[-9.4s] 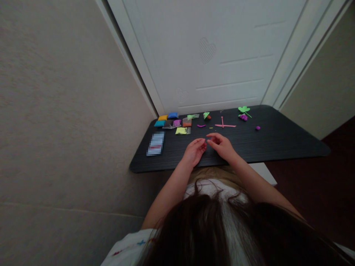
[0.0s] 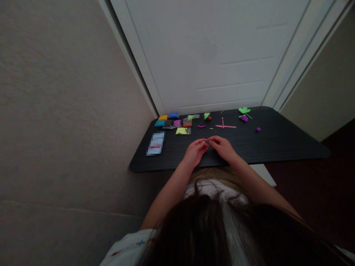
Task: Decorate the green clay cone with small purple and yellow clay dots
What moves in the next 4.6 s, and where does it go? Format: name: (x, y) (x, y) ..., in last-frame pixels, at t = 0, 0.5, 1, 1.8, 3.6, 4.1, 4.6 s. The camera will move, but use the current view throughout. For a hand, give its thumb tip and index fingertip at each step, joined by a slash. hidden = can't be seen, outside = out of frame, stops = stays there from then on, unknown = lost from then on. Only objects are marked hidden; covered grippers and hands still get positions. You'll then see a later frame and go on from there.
small purple clay piece: (207, 140) (206, 141) (198, 138) (203, 140) (198, 140) hidden hidden
left hand: (203, 140)/(206, 138) (201, 139)/(204, 138) (195, 138)/(198, 136) (197, 139)/(201, 137) (194, 140)/(198, 137) unknown

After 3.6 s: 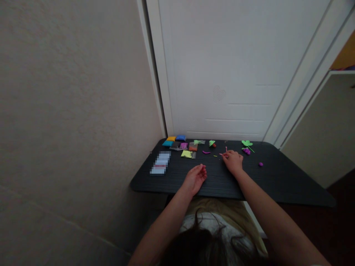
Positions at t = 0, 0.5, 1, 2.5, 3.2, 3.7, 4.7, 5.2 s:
small purple clay piece: (204, 166) hidden hidden (218, 183) (214, 175) (213, 175) (219, 180) (219, 180)
right hand: (224, 156)/(226, 152) (221, 158)/(222, 154) (221, 154)/(222, 151) (222, 185)/(219, 182) (221, 181)/(216, 177) (220, 183)/(215, 177) (223, 185)/(220, 182) (223, 185)/(220, 181)

